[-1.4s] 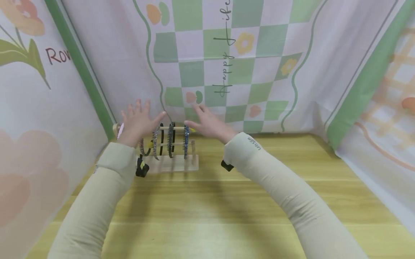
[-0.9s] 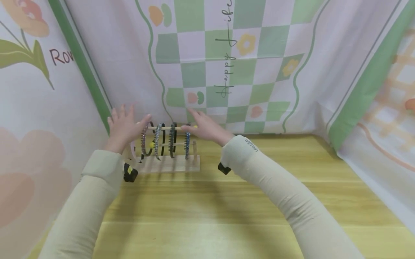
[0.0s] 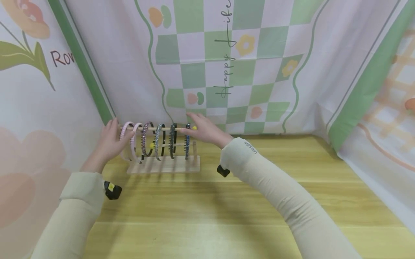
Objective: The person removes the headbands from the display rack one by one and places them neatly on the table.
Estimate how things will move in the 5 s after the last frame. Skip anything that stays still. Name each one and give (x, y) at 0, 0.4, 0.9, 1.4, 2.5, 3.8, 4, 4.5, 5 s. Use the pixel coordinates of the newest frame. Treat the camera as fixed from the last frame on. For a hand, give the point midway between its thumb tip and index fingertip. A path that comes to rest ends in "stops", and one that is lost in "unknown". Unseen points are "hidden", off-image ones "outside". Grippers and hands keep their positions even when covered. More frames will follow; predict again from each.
black headband with blue beads: (188, 142) (188, 142) (188, 142) (188, 142) (188, 140) (197, 126) (200, 124) (214, 121) (226, 124)
left hand: (133, 124) (130, 132) (131, 145) (137, 154) (144, 164) stops
right hand: (192, 121) (192, 122) (193, 125) (193, 126) (192, 128) (203, 114) (206, 111) (222, 107) (238, 111)

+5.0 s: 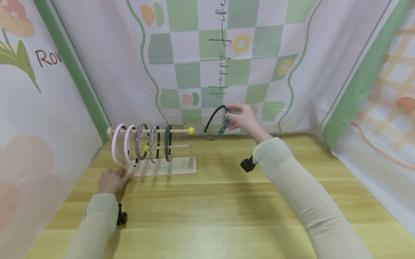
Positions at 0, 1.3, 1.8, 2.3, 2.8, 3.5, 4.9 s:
black headband with blue beads: (222, 124) (225, 144) (225, 151) (222, 156) (220, 158) (218, 162) (211, 161)
right hand: (234, 110) (241, 134) (241, 142) (240, 151) (236, 158) (231, 165) (231, 140)

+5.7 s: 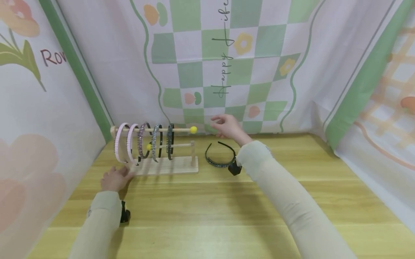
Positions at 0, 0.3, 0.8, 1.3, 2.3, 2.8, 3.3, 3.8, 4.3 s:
black headband with dark beads: (170, 142) (170, 142) (170, 142) (170, 142) (170, 142) (171, 142) (176, 134) (185, 128) (202, 122)
right hand: (219, 122) (214, 118) (203, 114) (188, 117) (173, 129) (175, 130) (181, 121) (192, 114) (211, 109)

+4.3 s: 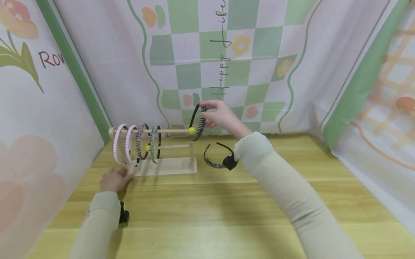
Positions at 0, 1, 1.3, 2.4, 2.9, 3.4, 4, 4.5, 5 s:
black headband with dark beads: (200, 123) (241, 129) (248, 133) (252, 151) (252, 158) (250, 160) stops
right hand: (209, 110) (253, 118) (261, 123) (270, 147) (268, 162) (264, 164) (265, 154) (259, 137) (240, 118)

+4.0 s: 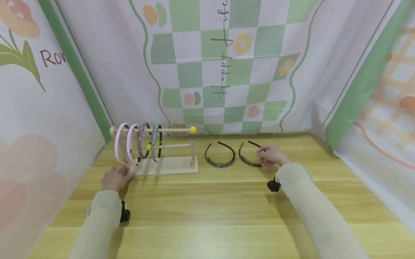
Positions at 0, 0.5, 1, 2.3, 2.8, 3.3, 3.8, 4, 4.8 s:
black headband with silver beads: (154, 143) (154, 143) (154, 143) (154, 143) (154, 143) (154, 143) (154, 143) (154, 142) (161, 137)
right hand: (266, 153) (261, 136) (242, 118) (194, 109) (178, 116) (167, 124) (161, 130) (159, 131) (165, 126)

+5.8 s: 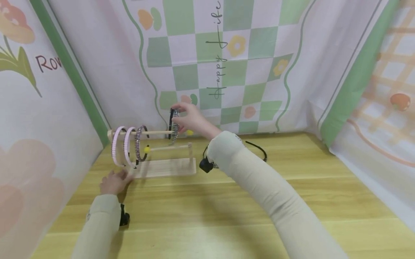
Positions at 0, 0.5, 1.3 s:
black headband with silver beads: (174, 127) (189, 121) (219, 115)
right hand: (181, 114) (196, 109) (226, 104)

